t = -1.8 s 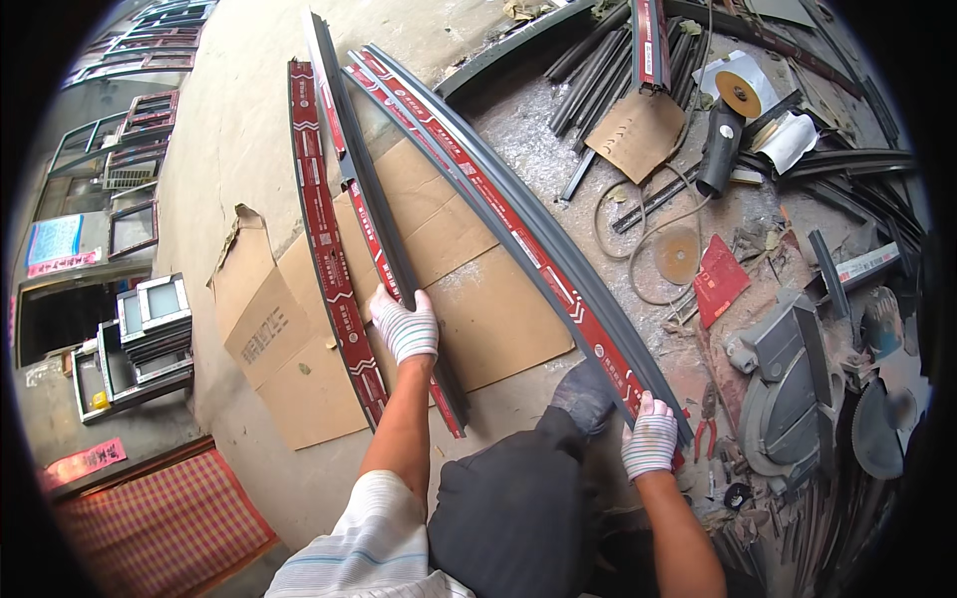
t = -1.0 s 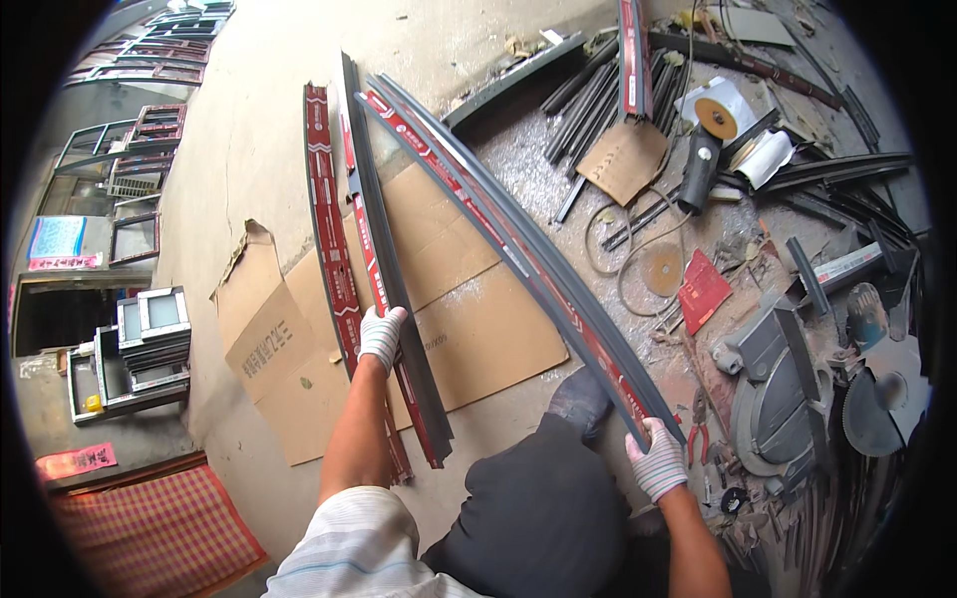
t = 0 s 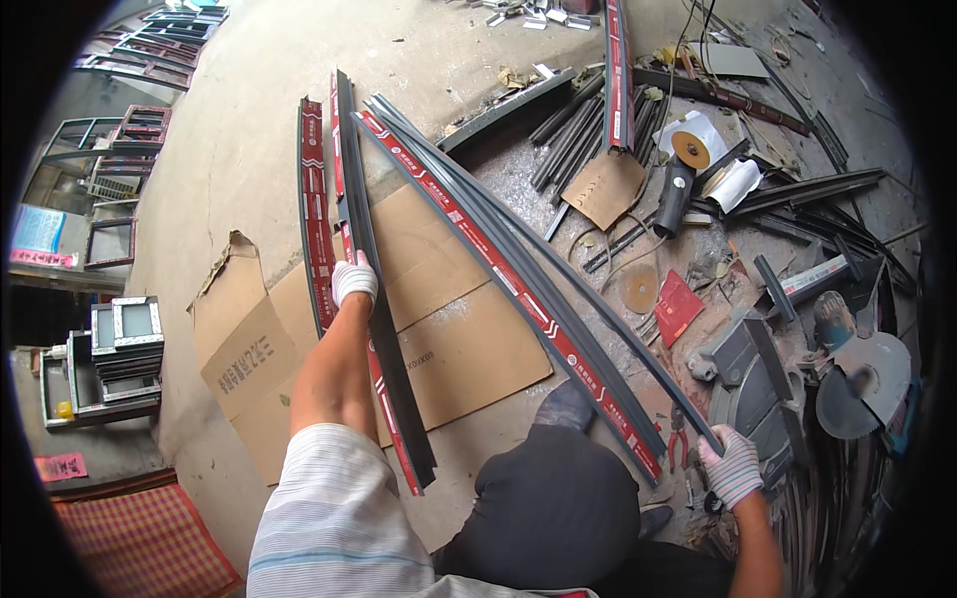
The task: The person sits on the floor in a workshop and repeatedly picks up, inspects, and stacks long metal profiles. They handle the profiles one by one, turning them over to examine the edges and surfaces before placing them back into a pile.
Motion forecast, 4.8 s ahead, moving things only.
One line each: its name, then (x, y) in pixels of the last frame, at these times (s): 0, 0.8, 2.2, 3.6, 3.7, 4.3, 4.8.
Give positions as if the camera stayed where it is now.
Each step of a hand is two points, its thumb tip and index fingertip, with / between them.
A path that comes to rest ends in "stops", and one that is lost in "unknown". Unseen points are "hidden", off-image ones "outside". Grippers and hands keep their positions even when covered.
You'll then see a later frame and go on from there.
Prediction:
wide grey metal profile with torn red film: (360, 262) (306, 272) (629, 443) (563, 475) stops
narrow grey metal strip with red film: (556, 257) (709, 232) (898, 359) (648, 483) (647, 486) (636, 439) (635, 438)
left hand: (359, 249)/(348, 269) (304, 345)/(304, 353) (526, 577)/(578, 594) (533, 597)/outside outside (655, 582)/(757, 570) (650, 556)/(725, 556)
right hand: (699, 444)/(710, 436) (783, 516)/(795, 506) unknown

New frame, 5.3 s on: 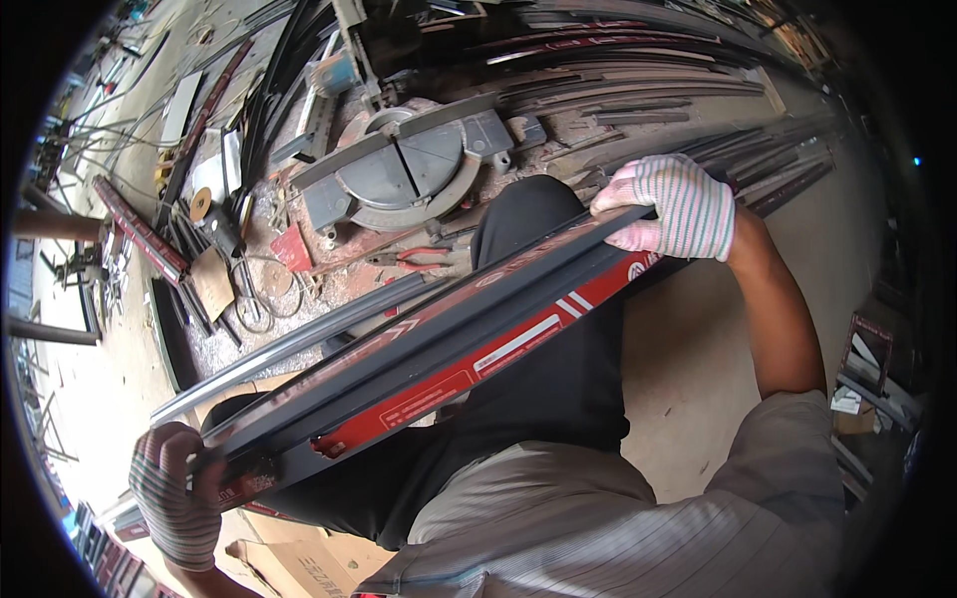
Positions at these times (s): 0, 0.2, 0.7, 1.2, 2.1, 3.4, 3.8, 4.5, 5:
narrow grey metal strip with red film: (381, 351) (388, 348) (409, 336) (412, 336) (409, 324) (412, 340) (407, 347) (405, 344) (398, 348)
left hand: (217, 460)/(196, 448) (229, 456)/(206, 442) (286, 501)/(230, 422) (280, 493)/(244, 410) (269, 479)/(243, 406) (325, 440)/(292, 383) (321, 437)/(294, 378) (319, 413)/(296, 377) (304, 416)/(299, 380)
right hand: (609, 242)/(608, 211) (614, 247)/(602, 213) (612, 256)/(603, 223) (616, 263)/(594, 219) (560, 275)/(580, 232) (568, 256)/(582, 235) (566, 272)/(579, 234) (566, 275)/(572, 239) (564, 278)/(566, 242)

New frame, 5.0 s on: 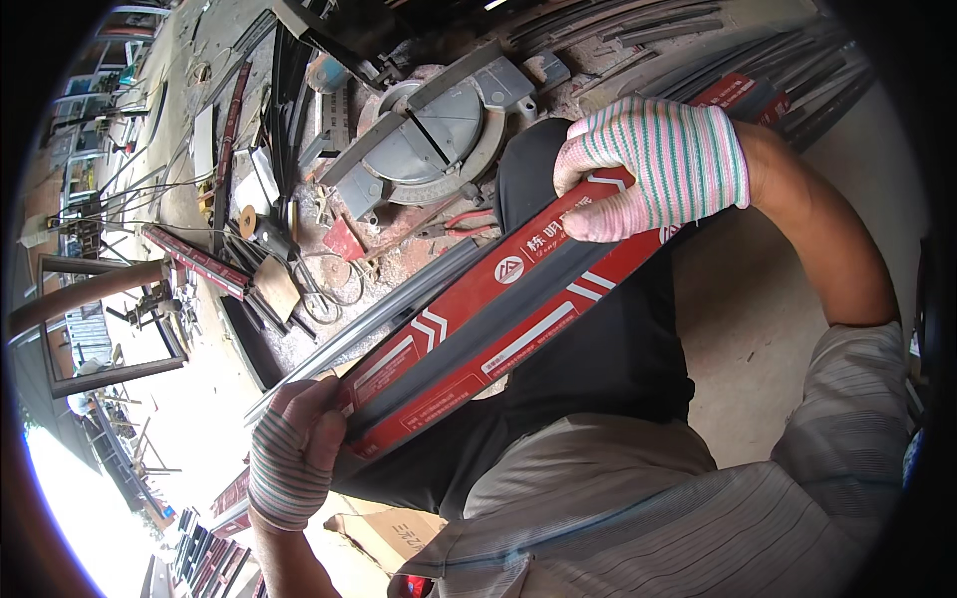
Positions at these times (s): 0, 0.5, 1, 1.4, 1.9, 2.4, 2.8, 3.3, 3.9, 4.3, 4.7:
wide grey metal profile with torn red film: (426, 396) (426, 396) (426, 396) (426, 396) (426, 396) (426, 396) (426, 396) (426, 396) (445, 392) (471, 365) (456, 372)
narrow grey metal strip with red film: (407, 347) (408, 348) (410, 350) (403, 357) (405, 355) (403, 348) (401, 342) (412, 357) (426, 345) (442, 322) (429, 327)
left hand: (339, 417)/(333, 383) (330, 401)/(334, 395) (326, 396)/(333, 389) (330, 440)/(327, 409) (321, 439)/(326, 402) (318, 436)/(320, 396) (312, 431)/(315, 395) (338, 441)/(333, 403) (378, 450)/(351, 363) (366, 445)/(340, 371) (344, 459)/(320, 388)
right hand: (581, 244)/(586, 195) (573, 250)/(576, 198) (554, 249)/(560, 205) (559, 244)/(552, 206) (554, 265)/(563, 212) (540, 268)/(566, 205) (542, 264)/(570, 198) (564, 265)/(585, 204) (586, 295)/(579, 192) (580, 308)/(565, 189) (591, 289)/(567, 186)

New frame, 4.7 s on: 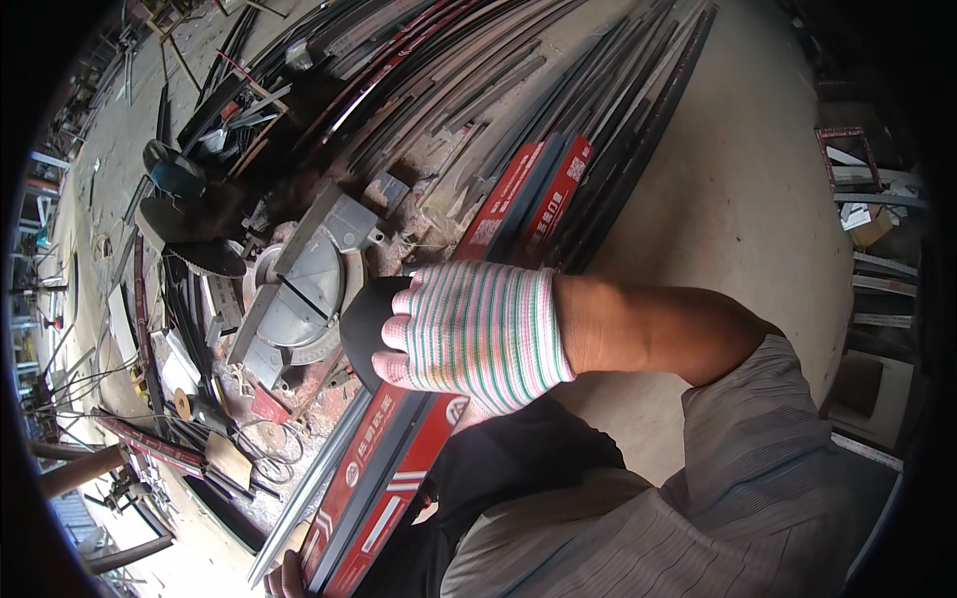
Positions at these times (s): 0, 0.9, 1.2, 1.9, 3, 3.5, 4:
wide grey metal profile with torn red film: (381, 516) (377, 513) (369, 523) (365, 527) (365, 524) (358, 520) (356, 519)
left hand: outside/(288, 554) outside/(272, 564) outside/(279, 559) (301, 597)/(281, 563) (300, 591)/(280, 558) stops
right hand: (448, 429)/(393, 355) (431, 478)/(384, 397) (417, 497)/(384, 393) (396, 488)/(385, 388) (399, 486)/(384, 398) (391, 483)/(384, 397) (391, 480)/(386, 396)

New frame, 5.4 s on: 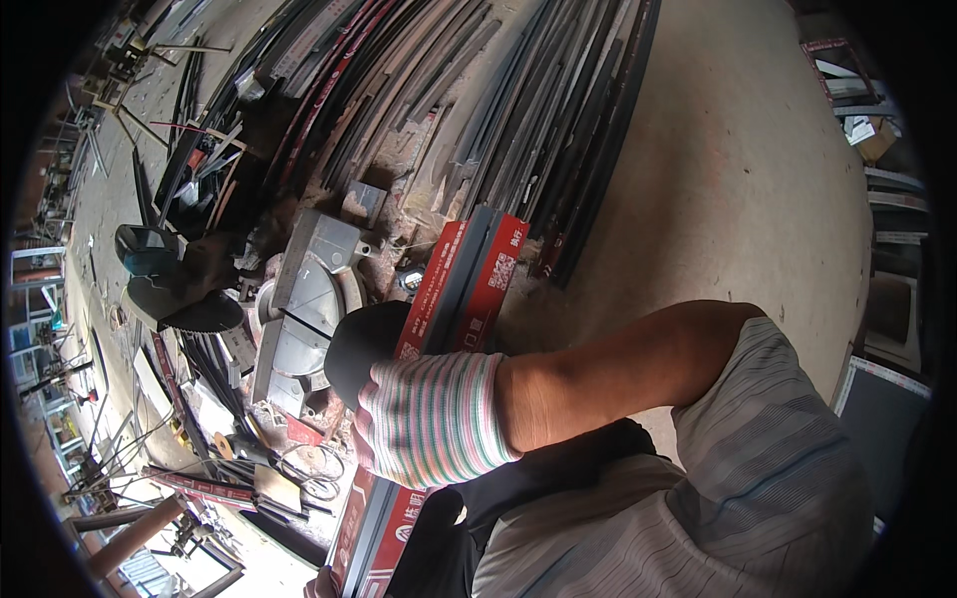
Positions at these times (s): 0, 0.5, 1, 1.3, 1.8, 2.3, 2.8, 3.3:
wide grey metal profile with torn red film: (389, 531) (388, 532) (390, 549) (387, 571) outside outside (366, 596) (365, 541)
narrow grey metal strip with red film: (354, 511) (354, 512) (359, 523) (362, 551) outside outside (340, 589) (339, 537)
left hand: (380, 597)/(327, 567) (369, 595)/(322, 565) outside/(323, 567) (394, 593)/(323, 568) (400, 584)/(324, 569) outside outside (352, 577)/(322, 567)
right hand: (402, 450)/(392, 424) (395, 440)/(393, 417) (401, 440)/(389, 410) (444, 450)/(370, 424) (388, 517)/(340, 515) (429, 493)/(345, 496) (415, 505)/(327, 511) (427, 369)/(350, 382)

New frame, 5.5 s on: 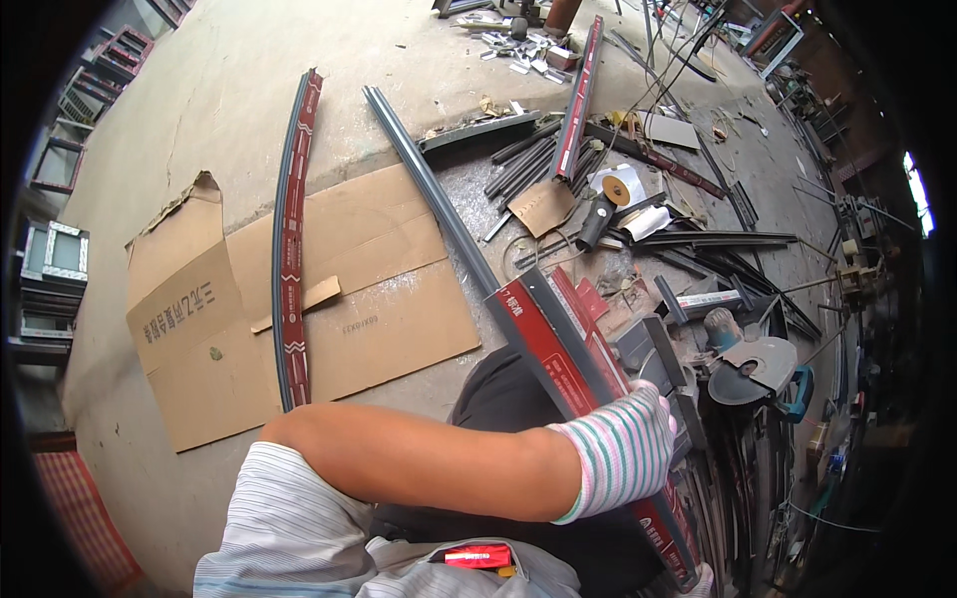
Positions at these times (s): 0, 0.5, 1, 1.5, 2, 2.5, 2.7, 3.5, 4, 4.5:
wide grey metal profile with torn red film: (613, 441) (618, 438) (636, 401) (700, 304) (680, 280) (616, 223) (607, 230) (608, 137) (596, 115) (585, 102)
narrow grey metal strip with red film: (636, 411) (642, 407) (661, 381) (716, 294) (691, 268) (632, 214) (623, 229) (597, 135) (589, 113) (577, 99)
left hand: (630, 454)/(639, 431) (627, 448)/(637, 417) (650, 420)/(673, 390) (730, 283)/(679, 221) (678, 218)/(675, 243) (601, 150)/(600, 173) (596, 165)/(595, 194) (614, 195)/(612, 210) (575, 185)/(578, 190) (562, 163)/(567, 167)
right hand: (690, 579)/(704, 563) (694, 576)/(707, 562) (689, 578)/(702, 563) (724, 522)/(754, 505) (734, 502)/(771, 467) (685, 533)/(712, 505) (666, 522)/(690, 498) (588, 321)/(597, 317) (581, 197)/(589, 204) (562, 156)/(569, 165)

